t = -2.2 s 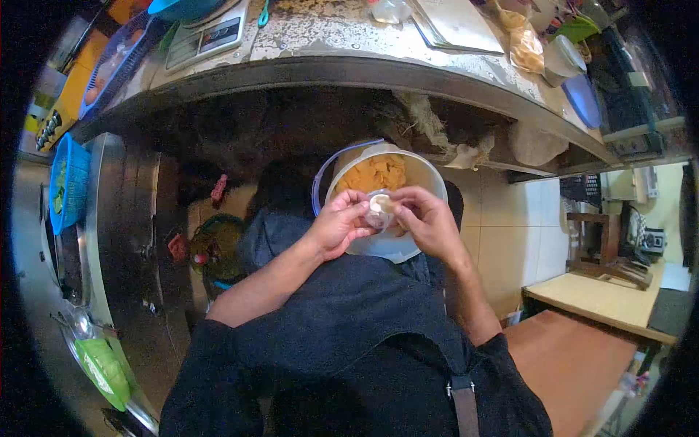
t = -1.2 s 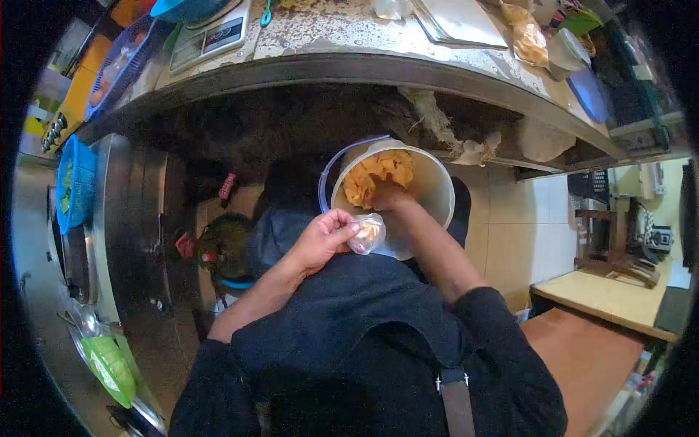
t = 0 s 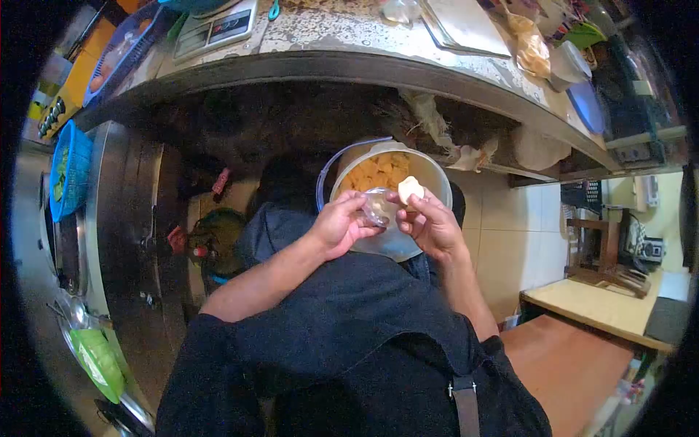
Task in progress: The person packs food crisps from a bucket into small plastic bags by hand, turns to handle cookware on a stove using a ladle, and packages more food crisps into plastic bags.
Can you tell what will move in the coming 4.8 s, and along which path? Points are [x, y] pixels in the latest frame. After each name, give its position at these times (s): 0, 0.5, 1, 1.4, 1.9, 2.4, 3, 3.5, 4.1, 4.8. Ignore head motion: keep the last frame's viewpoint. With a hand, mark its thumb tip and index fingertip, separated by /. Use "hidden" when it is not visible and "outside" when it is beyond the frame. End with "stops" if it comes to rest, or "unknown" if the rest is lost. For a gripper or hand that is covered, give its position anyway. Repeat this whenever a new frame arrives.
small clear plastic bag of crisps: [378, 209] [377, 209] [371, 222] [367, 228] [361, 221] [360, 216] [364, 215] [366, 225] [362, 230] [367, 231]
small bunch of pale crisps: [411, 190] [408, 212] hidden hidden hidden hidden hidden hidden hidden hidden
left hand: [364, 196]/[371, 196] [363, 197]/[369, 198] [362, 219]/[361, 211] [357, 229]/[357, 220] [340, 213]/[351, 209] [338, 210]/[350, 205] [342, 213]/[355, 209] [359, 228]/[358, 215] [352, 229]/[352, 222] [354, 223]/[358, 220]
right hand: [415, 194]/[405, 185] [388, 224]/[394, 202] [404, 189]/[405, 173] [374, 169]/[377, 162] [403, 187]/[412, 184] [424, 317]/[420, 304] [365, 237]/[369, 225] [385, 173]/[389, 165] [369, 174]/[373, 173] [403, 193]/[403, 200]

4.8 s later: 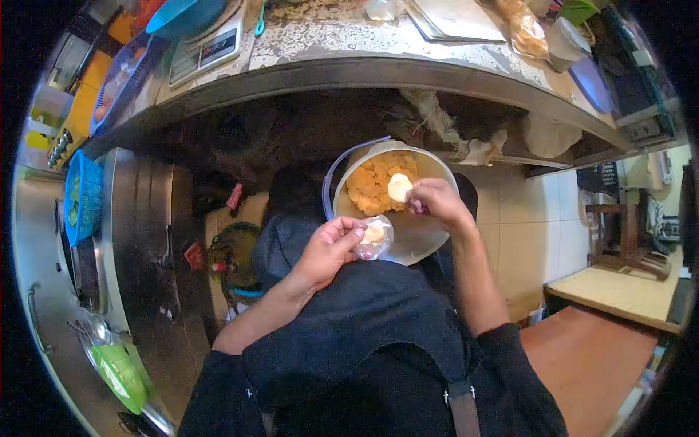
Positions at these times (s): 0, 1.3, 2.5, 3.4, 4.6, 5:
small clear plastic bag of crisps: [375, 237] [377, 225] [376, 211] [374, 215] [369, 215] [377, 204]
round pale yellow crisps: [400, 188] [375, 236] [408, 203] hidden hidden hidden
left hand: [361, 229]/[365, 227] [375, 248]/[379, 233] [330, 205]/[353, 205] [344, 215]/[356, 205] [363, 200]/[361, 209] [369, 238]/[376, 154]
right hand: [410, 194]/[411, 202] [394, 244]/[394, 237] [413, 189]/[410, 190] [390, 205]/[394, 189] [395, 248]/[385, 225] [391, 210]/[390, 189]

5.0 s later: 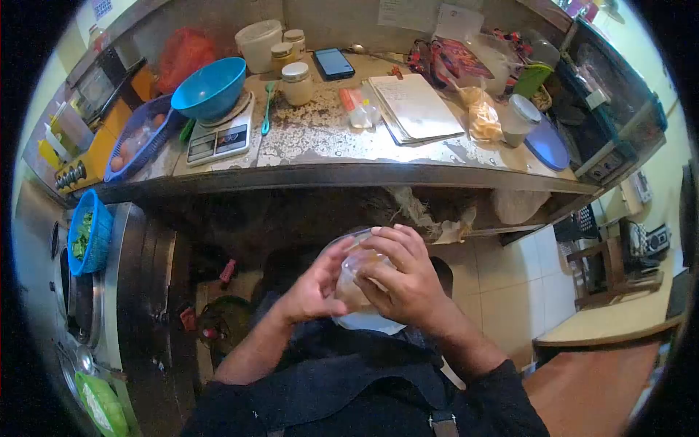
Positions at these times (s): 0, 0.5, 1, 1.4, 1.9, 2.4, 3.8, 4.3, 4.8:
small clear plastic bag of crisps: [356, 280] [348, 287] [335, 322] [326, 315] [340, 240] [335, 229] [367, 284] [372, 286] [377, 285]
left hand: [351, 304]/[356, 243] [364, 305]/[371, 291] [355, 302]/[367, 298] [340, 295]/[352, 296] [338, 279]/[348, 248] [365, 269]/[370, 247] [369, 269]/[361, 269] [379, 267]/[377, 265] [372, 258]/[374, 247]
right hand: [366, 283]/[364, 268] [356, 286]/[354, 268] [352, 321]/[333, 293] [369, 302]/[347, 266] [373, 260]/[368, 244] [354, 283]/[352, 274] [376, 278]/[382, 269] [382, 276]/[382, 264] [382, 255]/[384, 252]

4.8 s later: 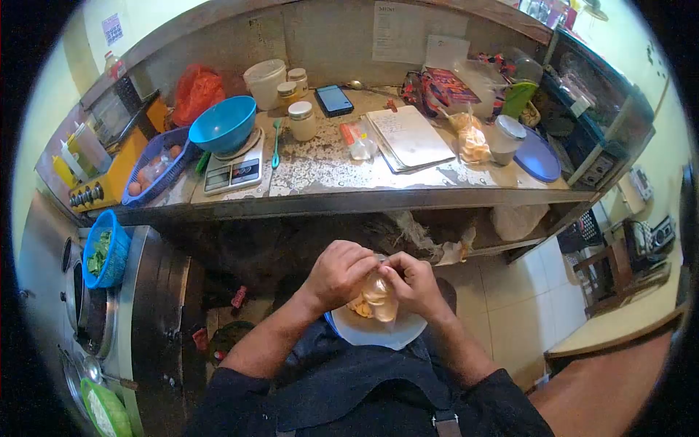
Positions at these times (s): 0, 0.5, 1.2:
right hand: [382, 271]/[384, 268] [378, 272]/[374, 277] [373, 279]/[372, 276]

